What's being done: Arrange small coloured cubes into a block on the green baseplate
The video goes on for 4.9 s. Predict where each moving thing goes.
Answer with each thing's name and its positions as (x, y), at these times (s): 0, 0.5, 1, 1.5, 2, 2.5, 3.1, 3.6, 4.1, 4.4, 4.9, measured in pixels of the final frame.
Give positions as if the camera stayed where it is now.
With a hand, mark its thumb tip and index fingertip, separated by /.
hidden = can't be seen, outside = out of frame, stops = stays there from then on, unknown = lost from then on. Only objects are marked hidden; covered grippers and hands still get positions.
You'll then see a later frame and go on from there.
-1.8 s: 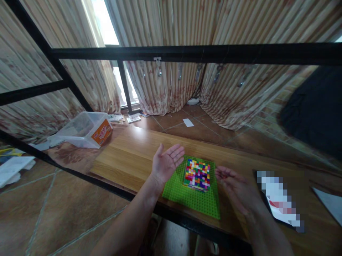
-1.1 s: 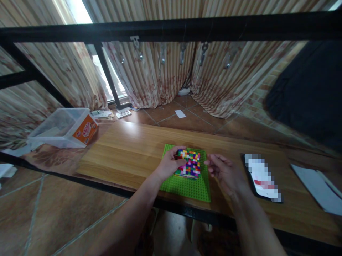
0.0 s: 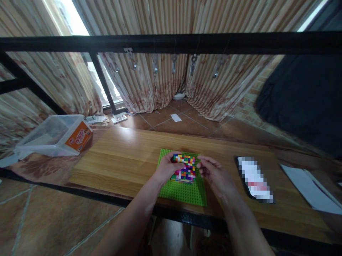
small orange-red cube: hidden hidden hidden hidden hidden hidden hidden (194, 160) (197, 162) (201, 166) (201, 165)
left hand: (187, 167)/(182, 156) (187, 167)/(182, 158) (181, 155)/(181, 157) (181, 155)/(182, 157) (186, 152)/(185, 155) (189, 157)/(188, 158) (188, 156)/(191, 157) (187, 156)/(190, 158) (187, 153)/(190, 156) (185, 149)/(187, 150) (195, 161)/(197, 159)
right hand: (200, 160)/(198, 159) (198, 161)/(196, 161) (199, 160)/(199, 160) (200, 159)/(198, 160) (199, 161)/(197, 161) (201, 161)/(198, 160) (199, 163)/(192, 159) (197, 164)/(191, 159) (199, 162)/(195, 158) (203, 160)/(203, 161) (204, 159)/(205, 160)

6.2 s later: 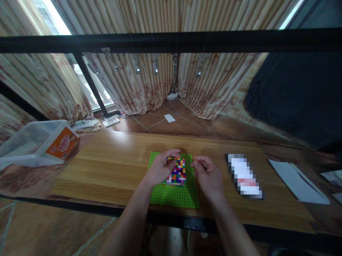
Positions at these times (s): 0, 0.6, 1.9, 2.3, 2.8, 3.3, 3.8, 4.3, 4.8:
left hand: (176, 161)/(181, 153) (177, 161)/(181, 153) (165, 153)/(171, 155) (175, 162)/(174, 153) (176, 158)/(173, 147) (172, 167)/(170, 145) (172, 166)/(173, 149) stops
right hand: (194, 159)/(194, 160) (192, 161)/(192, 160) (189, 162)/(188, 160) (187, 162)/(186, 160) (192, 160)/(191, 158) (195, 159)/(192, 157) (194, 159)/(191, 157) (194, 159)/(193, 157) (192, 159)/(190, 159)

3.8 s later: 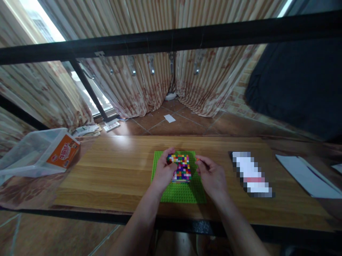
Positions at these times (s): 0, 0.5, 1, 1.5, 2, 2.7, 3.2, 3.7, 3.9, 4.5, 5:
left hand: (175, 167)/(175, 150) (176, 167)/(176, 151) (176, 167)/(176, 151) (169, 154)/(168, 149) (169, 158)/(169, 151) (171, 160)/(175, 153) (178, 156)/(178, 154) (179, 155)/(178, 154) (178, 155)/(178, 154) (182, 157)/(179, 155) (176, 158)/(177, 153)
right hand: (198, 160)/(194, 157) (197, 159)/(197, 158) (195, 160)/(194, 160) (194, 161)/(193, 160) (191, 161)/(190, 161) (191, 162)/(190, 162) (194, 162)/(192, 162) stops

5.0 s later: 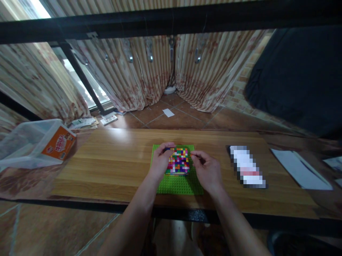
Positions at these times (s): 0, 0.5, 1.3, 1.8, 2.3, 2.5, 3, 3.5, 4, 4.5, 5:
small orange-red cube: (192, 155) (190, 154) (178, 152) (178, 153) (180, 153) (183, 153) hidden hidden hidden hidden hidden
left hand: (174, 151)/(175, 146) (168, 153)/(172, 147) (172, 156)/(173, 148) (175, 154)/(174, 148) (179, 153)/(176, 148) (179, 153)/(177, 149) (171, 146)/(173, 146) (170, 151)/(173, 148) (171, 151)/(173, 150) (165, 144)/(170, 145) (169, 145)/(172, 142)
right hand: (193, 155)/(189, 155) (192, 154)/(188, 154) (180, 155)/(175, 154) (181, 155)/(178, 151) (182, 154)/(178, 151) (185, 154)/(181, 152) (192, 151)/(189, 150) (189, 147)/(185, 148) (185, 148)/(180, 149) (192, 144)/(186, 147) (184, 147)/(181, 143)

